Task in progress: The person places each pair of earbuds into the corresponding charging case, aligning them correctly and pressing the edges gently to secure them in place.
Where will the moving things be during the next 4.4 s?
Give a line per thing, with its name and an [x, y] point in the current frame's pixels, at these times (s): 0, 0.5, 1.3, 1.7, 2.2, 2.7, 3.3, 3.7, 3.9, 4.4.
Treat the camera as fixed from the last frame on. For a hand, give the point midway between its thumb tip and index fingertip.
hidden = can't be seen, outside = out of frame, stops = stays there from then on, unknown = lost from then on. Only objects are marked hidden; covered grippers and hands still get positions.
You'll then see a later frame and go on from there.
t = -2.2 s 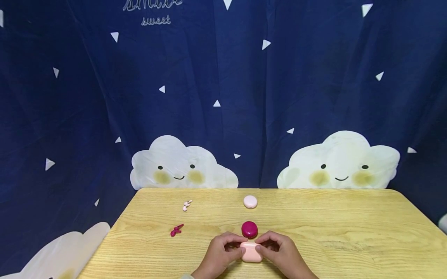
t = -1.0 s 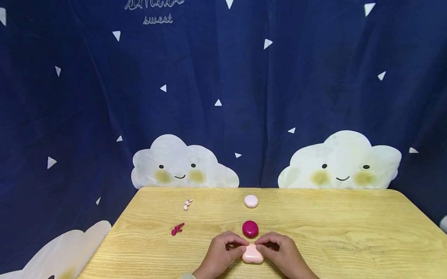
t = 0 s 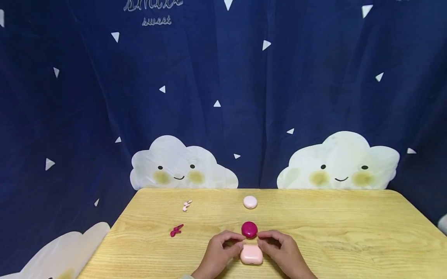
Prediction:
magenta round charging case: [249, 229] [249, 229] [249, 229] [250, 228] [250, 223] [251, 216] stops
left hand: [246, 241] [239, 231] [240, 228] [243, 227] [242, 219] [243, 213] stops
right hand: [260, 238] [262, 234] [259, 231] [259, 230] [258, 223] [259, 213] stops

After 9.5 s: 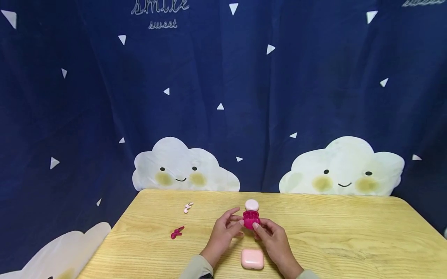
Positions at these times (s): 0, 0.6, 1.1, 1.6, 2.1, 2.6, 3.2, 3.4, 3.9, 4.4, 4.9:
magenta earbud: [175, 235] [175, 235] [175, 235] [175, 235] [175, 235] [177, 234] [176, 234] [176, 234] [179, 225] [198, 207] [214, 200]
left hand: [244, 214] [230, 211] [208, 214] [183, 223] [174, 232] [175, 236] [172, 237] [172, 236] [179, 229] [197, 210] [214, 203]

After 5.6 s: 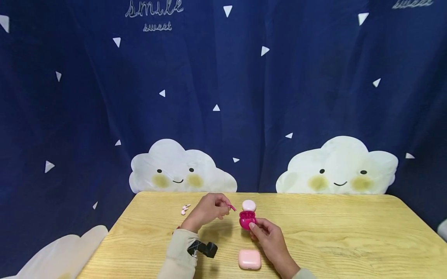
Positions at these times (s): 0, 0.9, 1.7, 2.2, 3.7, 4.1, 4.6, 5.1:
magenta earbud: [230, 207] [234, 212] [238, 214] [239, 213] [241, 215] stops
left hand: [231, 209] [236, 213] [240, 215] stops

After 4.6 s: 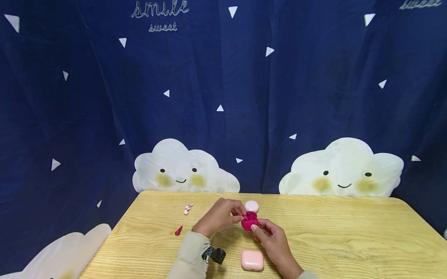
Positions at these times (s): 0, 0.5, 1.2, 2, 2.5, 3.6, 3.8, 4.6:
magenta earbud: [179, 231] [179, 231] [179, 231] [179, 231] [179, 231] [179, 229] [180, 228] [181, 221]
left hand: [246, 217] [245, 216] [234, 212] [201, 209] [189, 213] [180, 233] [179, 234] [178, 227]

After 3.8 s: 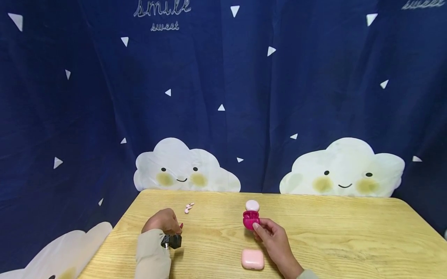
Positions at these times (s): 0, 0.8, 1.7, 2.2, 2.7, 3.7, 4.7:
magenta earbud: [181, 226] [182, 220] [193, 214] [202, 213] [210, 210] [235, 211] [246, 213]
left hand: [180, 232] [179, 226] [191, 216] [203, 214] [211, 212] [239, 212] [248, 215]

